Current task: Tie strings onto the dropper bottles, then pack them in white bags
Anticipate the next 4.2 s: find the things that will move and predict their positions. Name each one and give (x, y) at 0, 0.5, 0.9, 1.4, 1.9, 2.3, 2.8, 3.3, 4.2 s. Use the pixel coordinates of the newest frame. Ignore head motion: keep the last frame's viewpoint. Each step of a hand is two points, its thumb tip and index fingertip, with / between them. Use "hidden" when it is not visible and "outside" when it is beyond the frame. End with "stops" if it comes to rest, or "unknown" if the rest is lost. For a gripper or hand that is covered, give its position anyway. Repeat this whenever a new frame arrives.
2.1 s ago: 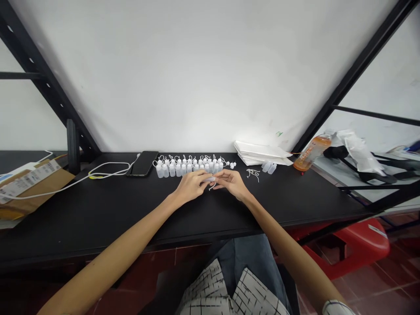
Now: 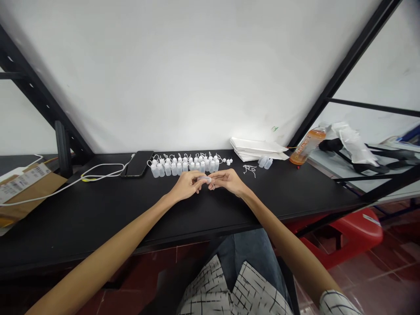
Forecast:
translucent dropper bottle: (217, 164) (217, 164) (217, 164) (217, 164) (217, 164) (217, 164) (217, 164) (217, 164) (212, 182)
white nozzle cap: hidden hidden (228, 162) (228, 161) (227, 163) (225, 160) (216, 162) (207, 172) (206, 177)
left hand: (209, 179)/(211, 180) (207, 183)/(210, 181) (204, 180)/(208, 180) (207, 177)/(201, 183) (205, 177)/(204, 176) (204, 177)/(200, 178) (203, 176)/(201, 176) (207, 179)/(204, 179) (206, 180)/(201, 184)
right hand: (211, 181)/(207, 179) (210, 181)/(207, 179) (228, 158)/(227, 160) (229, 162)/(229, 163) (229, 167)/(228, 166) (226, 161)/(225, 159) (214, 162)/(217, 163) (206, 175)/(206, 173) (204, 173)/(211, 182)

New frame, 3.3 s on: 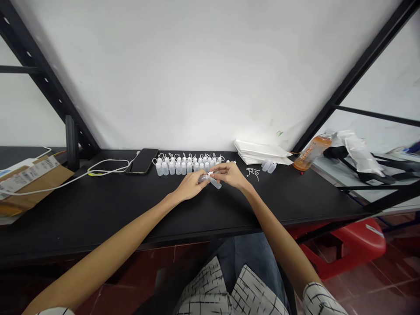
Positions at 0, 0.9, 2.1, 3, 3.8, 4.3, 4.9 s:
translucent dropper bottle: (203, 178) (203, 179) (202, 178) (204, 180) (204, 180) (200, 169) (200, 169)
translucent dropper bottle: (215, 183) (215, 183) (215, 183) (215, 183) (215, 183) (216, 183) (227, 174)
left hand: (210, 180)/(207, 180) (209, 181)/(205, 185) (208, 179)/(205, 183) (210, 180)/(207, 184) (208, 181)/(207, 184) (201, 171)/(201, 171) (201, 170)/(200, 170)
right hand: (210, 176)/(210, 174) (208, 174)/(215, 183) (207, 175)/(213, 183) (208, 176)/(214, 183) (208, 177)/(213, 182) (213, 181)/(220, 181) (226, 177)/(229, 178)

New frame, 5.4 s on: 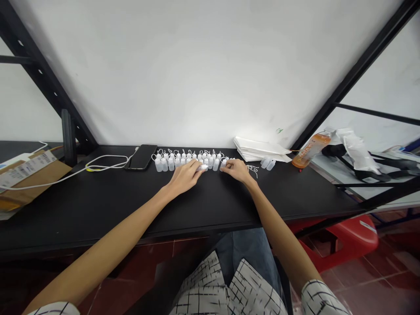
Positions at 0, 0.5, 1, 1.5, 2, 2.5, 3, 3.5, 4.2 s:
left hand: (202, 169)/(201, 168) (203, 171)/(202, 169) (211, 178)/(203, 177) (208, 174)/(206, 175) (203, 174)/(208, 173) (207, 173)/(209, 176) (207, 174)/(209, 177) (208, 176)/(207, 180) (206, 174)/(206, 177)
right hand: (221, 169)/(226, 172) (218, 168)/(223, 171) (215, 169)/(221, 176) (213, 173)/(214, 174) (220, 168)/(217, 167) (216, 170)/(212, 169) (215, 170)/(212, 169) (212, 173)/(211, 174) (212, 170)/(209, 168)

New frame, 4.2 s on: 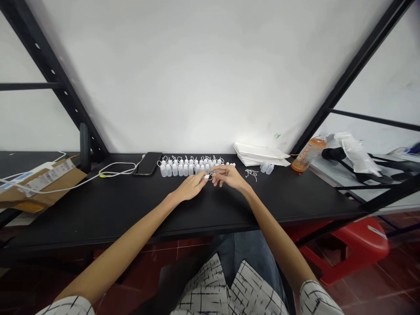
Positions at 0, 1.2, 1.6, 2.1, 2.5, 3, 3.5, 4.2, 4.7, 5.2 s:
translucent dropper bottle: (203, 178) (161, 174) stops
translucent dropper bottle: (264, 167) (264, 167) (264, 167) (265, 165) (267, 163) (264, 166) (227, 177) (211, 181) stops
short white string: (211, 177) hidden (158, 165) stops
white nozzle cap: (207, 177) (160, 168) stops
short white string: hidden hidden hidden (250, 173) (250, 173) (250, 173) (249, 172) (247, 172) (243, 168) (231, 170)
left hand: (207, 178)/(207, 181) (164, 176)/(160, 179) (168, 174)/(158, 181) (162, 164)/(155, 164) (209, 171)/(205, 173) (212, 176)/(208, 180) (218, 184)/(215, 181) (214, 184)/(215, 179) stops
right hand: (213, 174)/(210, 173) (222, 171)/(225, 175) (223, 170)/(226, 175) (258, 159)/(258, 157) (265, 164)/(268, 161) (265, 162)/(267, 163) (229, 170)/(229, 170) (249, 170)/(249, 168) (243, 165)/(243, 166) (232, 170)/(231, 169)

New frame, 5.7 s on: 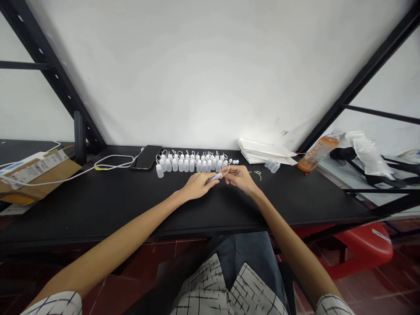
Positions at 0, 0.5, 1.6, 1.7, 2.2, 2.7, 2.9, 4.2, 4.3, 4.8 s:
short white string: (227, 171) (222, 175) (216, 180) (215, 181) (218, 181) (219, 180) (219, 180) (228, 182) stops
left hand: (218, 181)/(220, 178) (218, 179)/(220, 177) (213, 169)/(209, 184) (213, 170)/(209, 185) (215, 171)/(211, 185) (216, 169)/(212, 183) (215, 168)/(213, 181) (219, 182)/(220, 184) stops
right hand: (222, 174)/(219, 174) (221, 175)/(216, 177) (214, 184)/(214, 182) (215, 183)/(214, 182) (217, 183)/(216, 181) (217, 185)/(217, 180) (216, 185)/(217, 181) (225, 186)/(220, 183) (224, 187)/(219, 184) (225, 183)/(221, 183)

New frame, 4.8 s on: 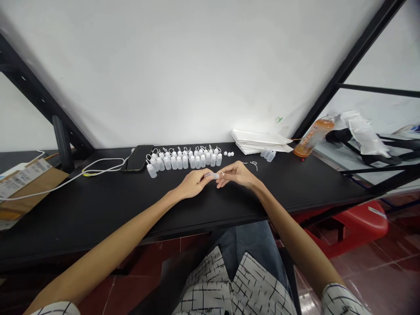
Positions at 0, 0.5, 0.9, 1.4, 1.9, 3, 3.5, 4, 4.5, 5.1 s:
short white string: (222, 174) (222, 176) (222, 176) (223, 174) (218, 169) (214, 170) (215, 171) (216, 173) (214, 174) (214, 170)
left hand: (214, 176)/(215, 179) (214, 177)/(215, 179) (215, 175)/(215, 180) (214, 176)/(215, 179) (213, 170)/(211, 180) (211, 167)/(202, 179) (212, 170)/(209, 179) (212, 171)/(213, 178) stops

